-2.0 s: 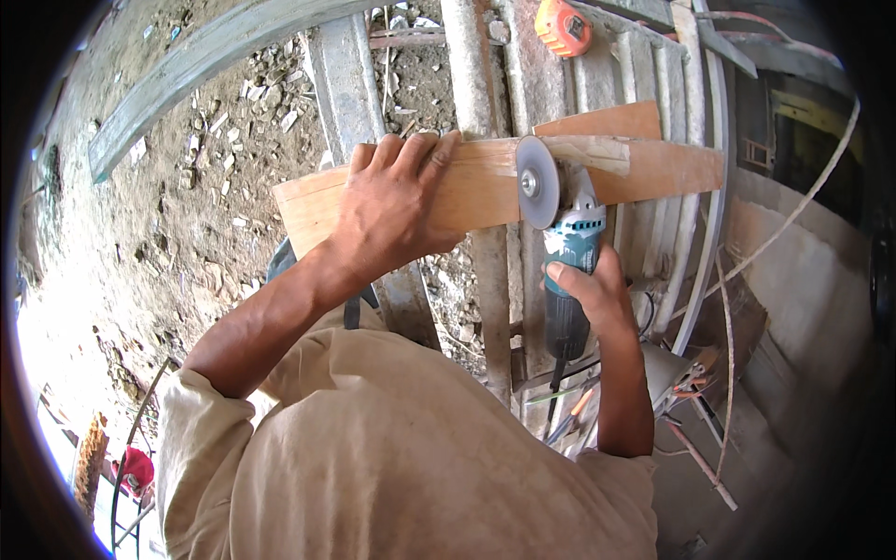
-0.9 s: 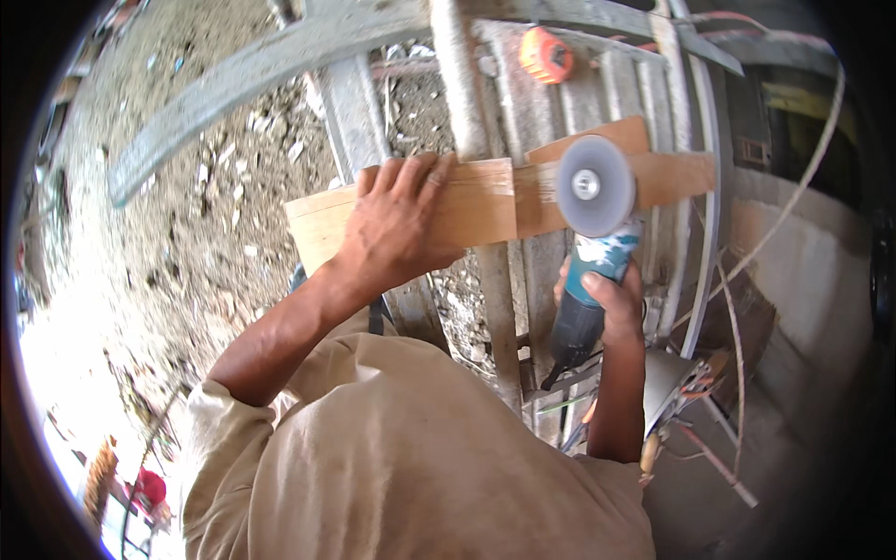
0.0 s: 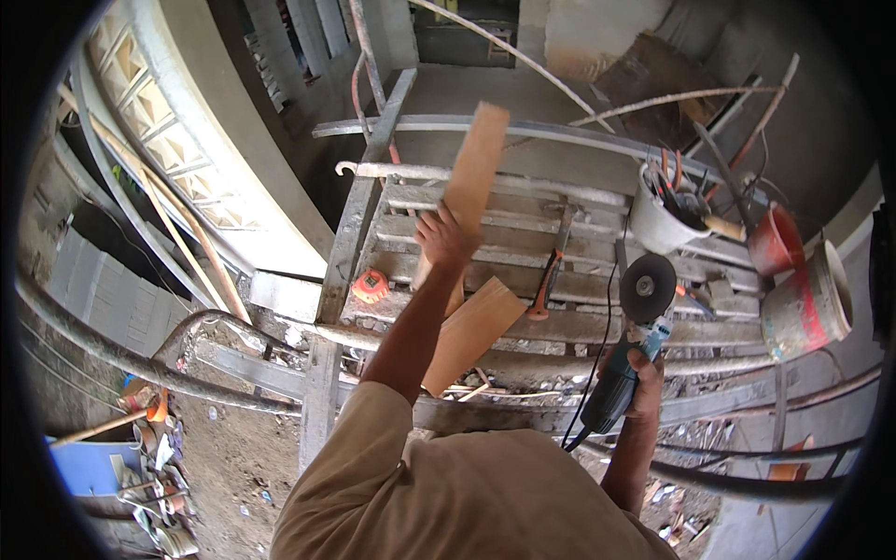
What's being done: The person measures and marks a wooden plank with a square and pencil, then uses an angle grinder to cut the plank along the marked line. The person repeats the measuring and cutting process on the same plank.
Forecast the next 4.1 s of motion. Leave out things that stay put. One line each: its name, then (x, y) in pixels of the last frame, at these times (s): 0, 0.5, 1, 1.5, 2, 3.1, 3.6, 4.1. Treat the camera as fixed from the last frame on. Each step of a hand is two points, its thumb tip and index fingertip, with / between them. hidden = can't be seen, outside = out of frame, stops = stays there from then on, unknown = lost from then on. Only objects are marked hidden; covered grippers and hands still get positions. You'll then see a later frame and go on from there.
teal angle grinder: (630, 350) (643, 347) (597, 297) (547, 287) (543, 306) (558, 313) stops
short wide plywood piece: (470, 333) (470, 333) (464, 337) (435, 345) stops
long plywood plank with pale patch: (470, 182) (391, 199) (409, 171) stops
left hand: (477, 236)/(436, 202) (407, 246)/(378, 226) (456, 373)/(463, 370) (402, 364)/(410, 373) (398, 360)/(398, 367) (400, 345)/(395, 360) stops
right hand: (634, 353)/(623, 339) (649, 349)/(631, 333) (607, 288)/(583, 297) (551, 295)/(536, 294) (551, 321)/(535, 314) (566, 326)/(551, 313) stops

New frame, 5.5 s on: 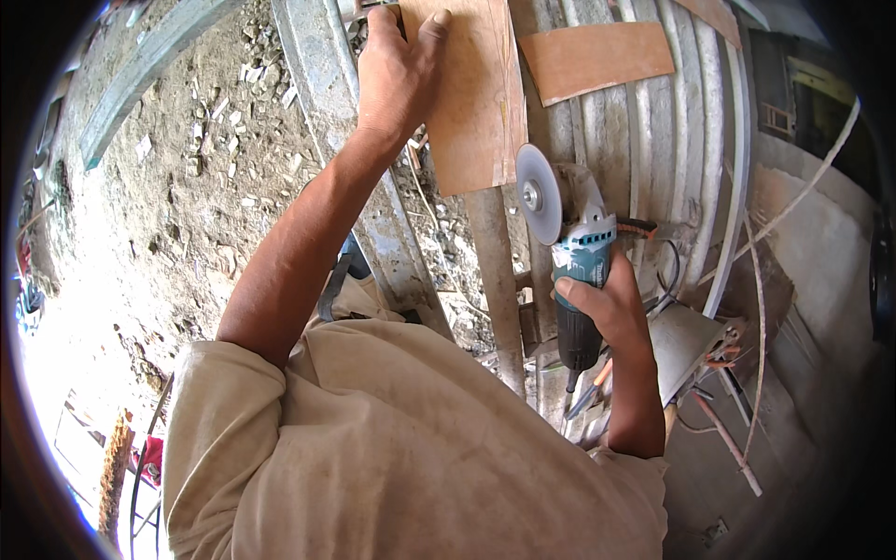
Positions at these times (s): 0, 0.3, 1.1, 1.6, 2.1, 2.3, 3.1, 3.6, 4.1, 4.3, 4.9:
teal angle grinder: (580, 260) (580, 259) (583, 247) (584, 241) (582, 235) (583, 225) (582, 207) (584, 202) (585, 193) (584, 189) (584, 178)
right hand: (566, 285)/(571, 246) (564, 283)/(570, 243) (570, 271)/(571, 233) (569, 266)/(569, 229) (567, 260)/(568, 224) (566, 248)/(567, 212) (567, 231)/(571, 199) (567, 223)/(568, 195) (569, 212)/(573, 185) (569, 208)/(572, 180) (569, 197)/(572, 172)

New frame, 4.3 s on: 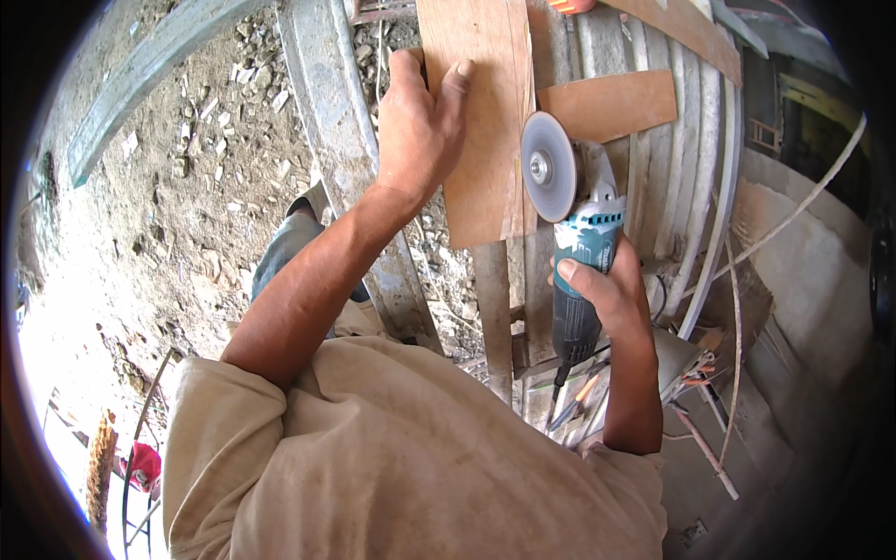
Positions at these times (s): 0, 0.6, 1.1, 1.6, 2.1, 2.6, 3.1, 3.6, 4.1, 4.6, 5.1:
teal angle grinder: (584, 241) (585, 231) (587, 221) (586, 208) (585, 201) (587, 187) (587, 171) (589, 157) (590, 144) (589, 129) (588, 116)
short wide plywood piece: (483, 122) (483, 116) (483, 114) (482, 111) (481, 109) (480, 106) (480, 102) (478, 100) stops
left hand: (468, 69)/(432, 68) (469, 72)/(433, 69) (470, 73)/(432, 71) (468, 76)/(432, 71) (467, 81)/(431, 72) (468, 81)/(433, 77) (469, 81)/(433, 76) (471, 83)/(434, 78) (471, 85)/(438, 81) stops
right hand: (570, 264)/(572, 228) (572, 254)/(573, 221) (573, 244)/(573, 211) (572, 228)/(572, 197) (573, 218)/(572, 187) (572, 205)/(573, 176) (574, 188)/(572, 163) (576, 173)/(571, 151) (576, 160)/(574, 138) (575, 148)/(570, 120) (574, 133)/(570, 109)

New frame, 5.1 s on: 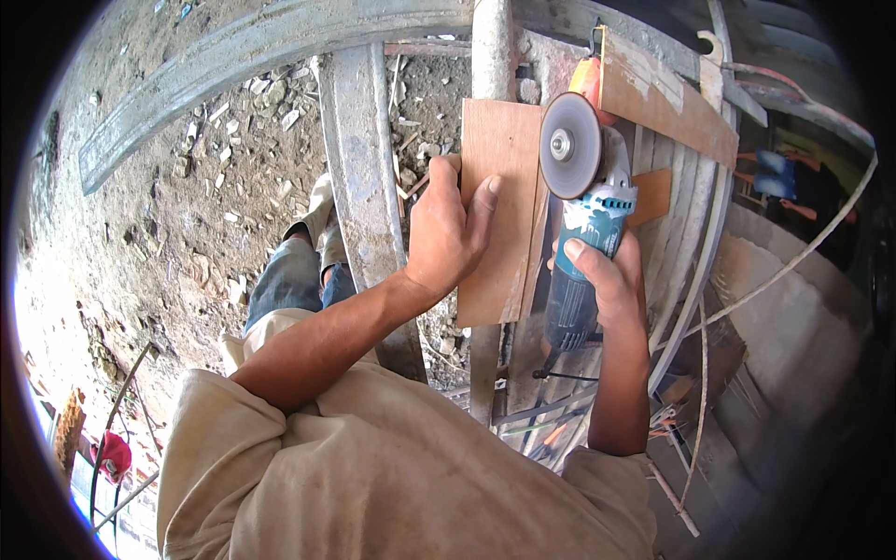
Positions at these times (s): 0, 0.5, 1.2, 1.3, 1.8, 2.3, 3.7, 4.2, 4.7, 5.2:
teal angle grinder: (589, 225) (594, 207) (593, 195) (592, 196) (583, 242) (568, 283) (593, 428) (649, 312) (632, 284) (660, 293)
short wide plywood piece: (501, 211) (502, 211) (502, 211) (500, 211) (497, 212) (496, 217) (640, 239) stops
long plywood plank with pale patch: (669, 98) (669, 98) (669, 98) (669, 98) (669, 98) (669, 98) (669, 98) (669, 98) (669, 98) (714, 113)
left hand: (496, 184)/(464, 174) (496, 184)/(466, 174) (499, 182)/(466, 171) (497, 181)/(465, 169) (494, 178)/(460, 167) (494, 172)/(459, 160) (512, 403)/(535, 386) (601, 352)/(592, 302) (634, 237)/(643, 209) (701, 141)/(688, 96)
right hand: (576, 246)/(574, 211) (578, 227)/(576, 201) (583, 208)/(574, 199) (581, 210)/(574, 199) (571, 258)/(570, 232) (552, 303)/(557, 278) (599, 436)/(600, 411) (650, 305)/(638, 308) (630, 270)/(626, 297) (651, 322)/(667, 350)

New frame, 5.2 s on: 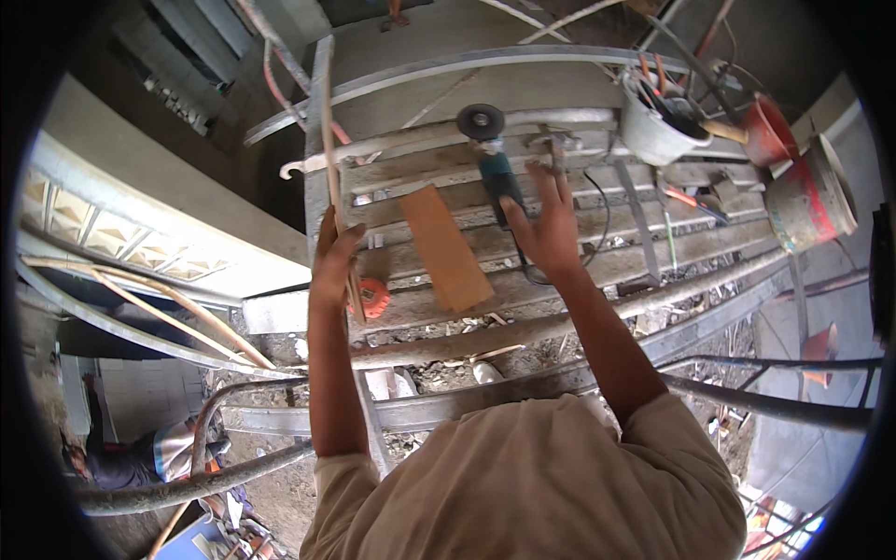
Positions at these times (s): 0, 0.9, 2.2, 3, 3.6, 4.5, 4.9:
long plywood plank with pale patch: (336, 196) (509, 315) (615, 314) (633, 324) (629, 323) (632, 338) (618, 343)
steel try square: (640, 217) (635, 225) (705, 252) (689, 229) (691, 220) (651, 223) (642, 228)
left hand: (358, 225)/(337, 212) (518, 324)/(521, 320) (642, 280)/(634, 250) (674, 238)/(663, 226) (665, 235)/(654, 214) (670, 262)/(662, 241) (656, 259)/(646, 238)
right hand: (512, 198)/(537, 162) (631, 262)/(643, 261) (704, 316)/(697, 317) (698, 311)/(690, 301) (712, 297)/(699, 274) (698, 306)/(690, 289) (688, 304)/(678, 284)

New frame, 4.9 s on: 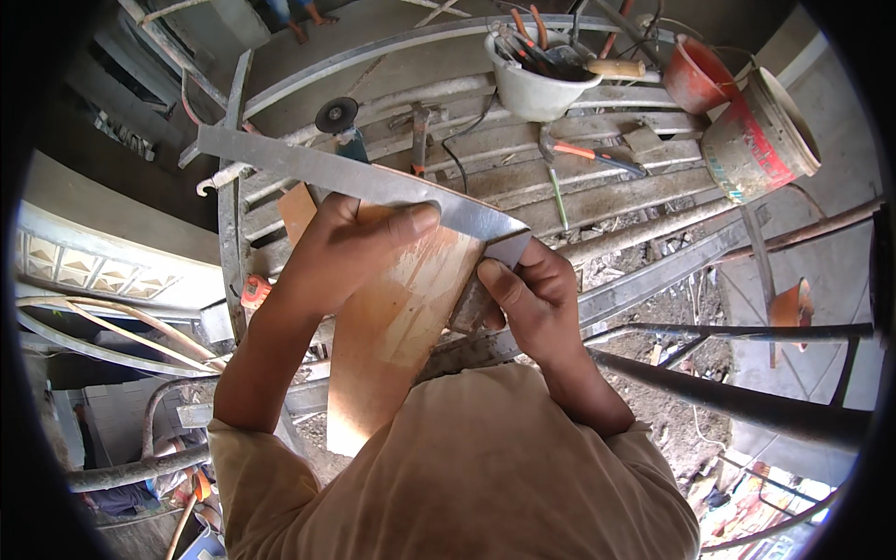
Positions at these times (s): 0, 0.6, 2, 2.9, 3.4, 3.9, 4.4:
long plywood plank with pale patch: (392, 315) (372, 357) (367, 350) (375, 373) (371, 367) (370, 359) (367, 369)
steel try square: (392, 188) (365, 242) (341, 218) (344, 234) (343, 237) (347, 253) (347, 244)
light green pencil: (559, 199) (563, 186) (490, 232) (472, 234) (479, 249) (519, 283) (465, 252)
left hand: (424, 219)/(424, 197) (414, 274)/(410, 253) (381, 235)/(376, 220) (419, 281)/(418, 252) (409, 275)/(404, 247) (396, 274)/(399, 259) (414, 282)/(416, 265)
right hand: (484, 267)/(468, 243) (558, 207)/(573, 210) (434, 257)/(434, 247) (408, 249)/(402, 232) (419, 261)/(411, 249) (469, 285)/(458, 274) (413, 262)/(404, 246)

